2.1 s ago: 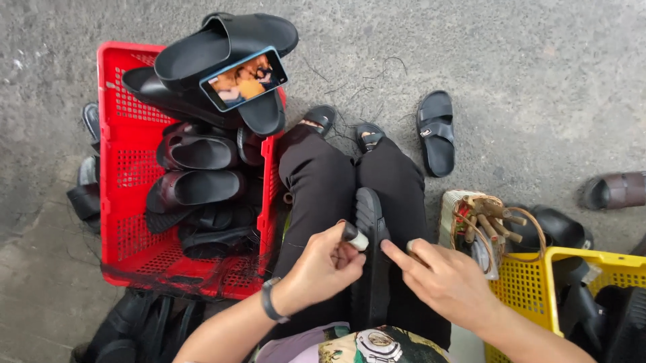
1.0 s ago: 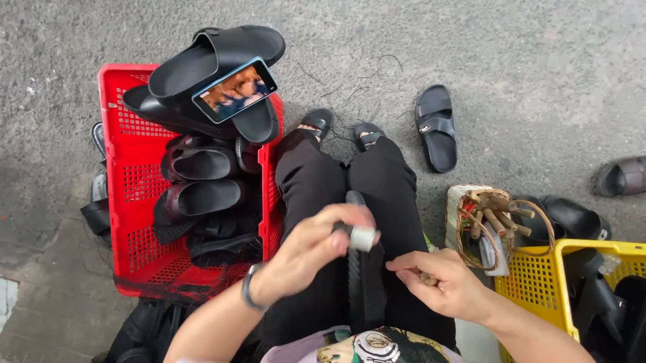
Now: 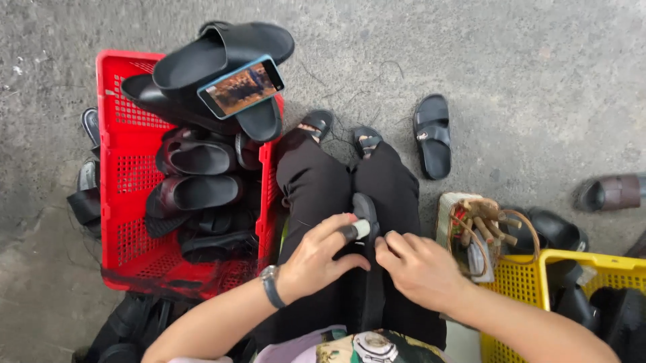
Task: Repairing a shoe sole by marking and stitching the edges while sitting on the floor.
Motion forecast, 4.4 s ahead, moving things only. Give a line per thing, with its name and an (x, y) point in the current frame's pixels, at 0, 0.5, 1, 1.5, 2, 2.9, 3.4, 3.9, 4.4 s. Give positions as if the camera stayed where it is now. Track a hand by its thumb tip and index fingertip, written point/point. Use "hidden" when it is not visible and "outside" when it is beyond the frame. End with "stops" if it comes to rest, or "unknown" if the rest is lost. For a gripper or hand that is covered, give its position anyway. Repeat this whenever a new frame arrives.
black slide sandal with ridged sole: (367, 262) (359, 264) (364, 257) (363, 264) (358, 258) (365, 261) (360, 263) (360, 263) (351, 269)
wooden-handled stitching awl: (389, 247) (389, 249) (433, 252) (406, 244) (386, 246) (406, 242) (398, 243) (375, 241) (385, 245)
left hand: (369, 262)/(359, 228) (349, 257)/(350, 252) (332, 235)/(334, 222) (362, 261)/(352, 223) (348, 277)/(354, 273) (350, 257)/(346, 245) (352, 258)/(334, 255) (352, 264)/(345, 244) (352, 287)/(340, 287)
right hand: (391, 251)/(380, 244) (383, 259)/(388, 240) (444, 259)/(432, 230) (403, 248)/(379, 237) (387, 260)/(385, 242) (409, 252)/(384, 236) (407, 253)/(377, 237) (380, 252)/(376, 242) (386, 259)/(386, 245)

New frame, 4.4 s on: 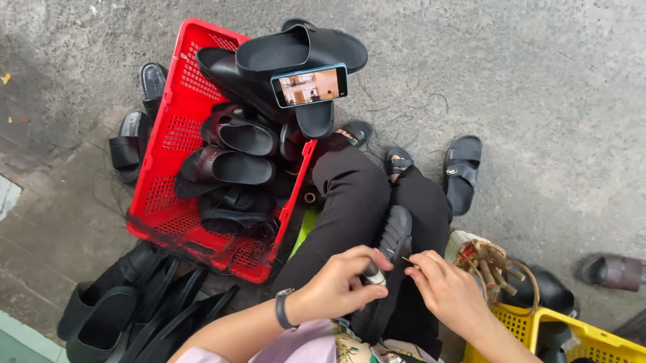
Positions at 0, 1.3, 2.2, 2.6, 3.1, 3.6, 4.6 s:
black slide sandal with ridged sole: (385, 274) (403, 270) (394, 271) (394, 271) (388, 271) stops
wooden-handled stitching awl: (412, 261) (491, 313) (442, 297) (435, 279) (432, 256) (432, 258) (413, 252)
black stitching thread: hidden (434, 265) (413, 271) (397, 222) hidden hidden hidden
left hand: (384, 290)/(373, 287) (412, 283)/(406, 276) (399, 259)/(402, 269) (394, 149)/(389, 176) (388, 261)/(385, 229) (393, 260)/(392, 229) (398, 260)/(383, 228)
right hand: (410, 274)/(413, 261) (499, 314)/(492, 307) (425, 289)/(419, 280) (419, 268)/(410, 262) (431, 265)/(411, 246) (434, 268)/(411, 248) (414, 261)/(412, 249)

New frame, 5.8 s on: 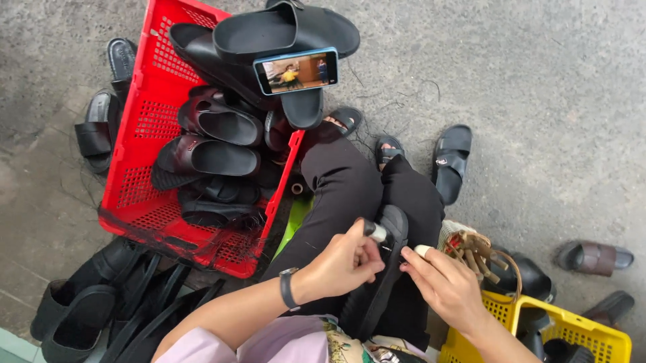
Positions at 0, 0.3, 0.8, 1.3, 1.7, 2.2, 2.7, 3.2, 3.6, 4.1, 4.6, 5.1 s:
black slide sandal with ridged sole: (376, 273) (379, 279) (385, 269) (395, 266) (395, 266) (386, 267) (379, 264) (380, 271) (389, 266) stops
wooden-handled stitching awl: (410, 257) (476, 272) (547, 300) (447, 279) (424, 247) (433, 250) (407, 247) (427, 253) (415, 256) (449, 256) (443, 264) (445, 280)
black stitching thread: (371, 252) (330, 239) (421, 261) (420, 258) (379, 223) hidden hidden hidden (342, 230) (423, 242) (417, 253) (416, 267)
left hand: (384, 265)/(367, 248) (399, 264)/(401, 260) (395, 277)/(376, 277) (421, 230)/(418, 254) (342, 148)/(329, 148) (387, 257)/(386, 225) (387, 254)/(357, 244) (382, 252)/(375, 240) (396, 258)/(378, 271) (399, 276)/(378, 266) (408, 271)/(392, 266) (388, 261)/(369, 276)
right hand: (405, 266)/(405, 251) (478, 289)/(446, 261) (567, 296)/(576, 271) (425, 271)/(415, 267) (421, 257)/(412, 237) (426, 256)/(407, 239) (405, 255)/(408, 240) (425, 265)/(404, 243) (431, 265)/(417, 253) (443, 264)/(434, 243) (425, 264)/(423, 245) (434, 286)/(429, 278)

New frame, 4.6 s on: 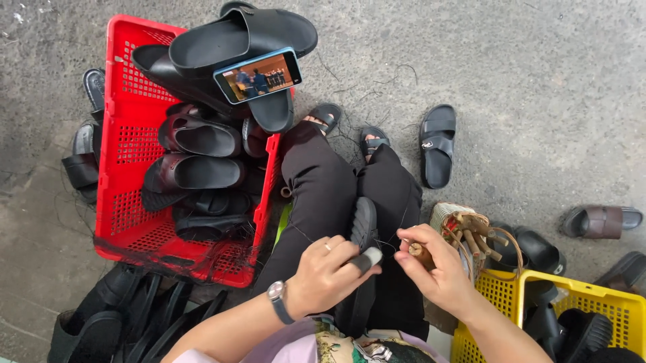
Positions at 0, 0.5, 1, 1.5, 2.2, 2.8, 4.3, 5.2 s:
wooden-handled stitching awl: (419, 252) (418, 270) (408, 270) (410, 252) (411, 234) (374, 232) (413, 248) (409, 243)
black stitching thread: (390, 245) (388, 259) (379, 253) (347, 203) hidden hidden (391, 237) (351, 199)
left hand: (380, 265)/(362, 262) (359, 257)/(342, 274) (357, 243)/(354, 256) (325, 129)/(334, 160) (363, 254)/(358, 220) (360, 255)/(341, 225) (375, 264)/(354, 257) (326, 125)/(327, 146)
right hand: (401, 255)/(397, 236) (408, 276)/(402, 269) (395, 266)/(389, 256) (393, 248)/(381, 241) (410, 242)/(381, 227) (388, 233)/(379, 232) (403, 257)/(395, 210) (391, 246)/(384, 231)

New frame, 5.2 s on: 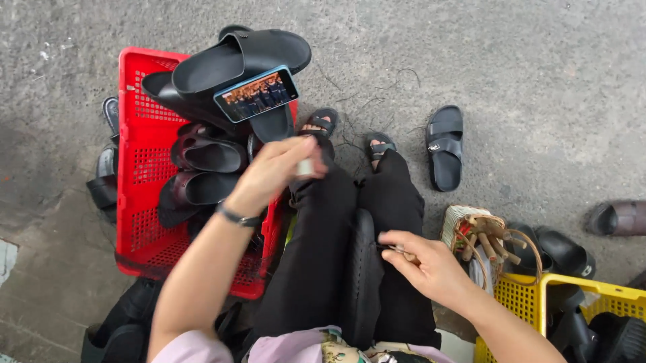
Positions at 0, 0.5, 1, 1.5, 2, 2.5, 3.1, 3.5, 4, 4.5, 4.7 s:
wooden-handled stitching awl: (406, 253) (411, 269) (423, 285) (420, 270) (391, 256) (394, 254) (385, 254) (384, 254) (432, 278) (381, 273) (385, 260)
black stitching thread: (343, 212) (360, 234) (380, 261) (387, 254) hidden hidden hidden hidden (386, 257) (363, 264) (368, 267)
left hand: (313, 142)/(317, 161) (377, 276)/(364, 225) (377, 274)/(360, 219) (369, 277)/(352, 231) (366, 280)/(350, 231) (361, 268)/(357, 226) (344, 265)/(315, 268) (351, 257)/(347, 242) (363, 269)/(343, 270) (351, 276)/(340, 273) (353, 276)/(342, 270)
right hand: (387, 257)/(380, 242) (392, 263)/(383, 253) (398, 279)/(386, 271) (416, 275)/(403, 261) (398, 268)/(375, 250) (403, 267)/(379, 249) (383, 264)/(384, 246) (383, 262)/(383, 248) (451, 297)/(412, 268) (389, 256)/(372, 245) (390, 247)/(380, 239)

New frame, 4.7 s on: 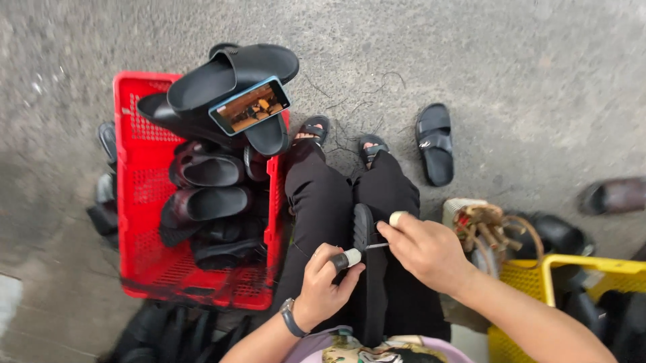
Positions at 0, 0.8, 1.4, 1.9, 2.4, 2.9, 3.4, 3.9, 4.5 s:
wooden-handled stitching awl: (389, 245) (436, 282) (446, 256) (455, 299) hidden hidden hidden hidden hidden
red thread snips: (449, 280) (449, 280) (446, 273) (444, 268) (477, 268) (391, 243) (390, 240) (359, 247) (413, 253)
black stitching thread: (373, 253) (395, 260) (370, 240) (345, 234) (317, 227) (305, 233) (299, 232) hidden hidden
left hand: (360, 265)/(348, 260) (360, 254)/(380, 244) (311, 240)/(322, 223) (403, 244)/(386, 248) (372, 233)/(367, 229) (370, 232)/(366, 228) (370, 227)/(368, 228) (348, 259)/(327, 253) (385, 314)/(352, 252)
right hand: (393, 232)/(382, 226) (418, 275)/(407, 273) (429, 251)/(421, 247) (439, 278)/(443, 272) (479, 278)/(472, 258) (390, 249)/(391, 228) (385, 245)/(382, 232) (371, 249)/(366, 231) (416, 256)/(405, 241)

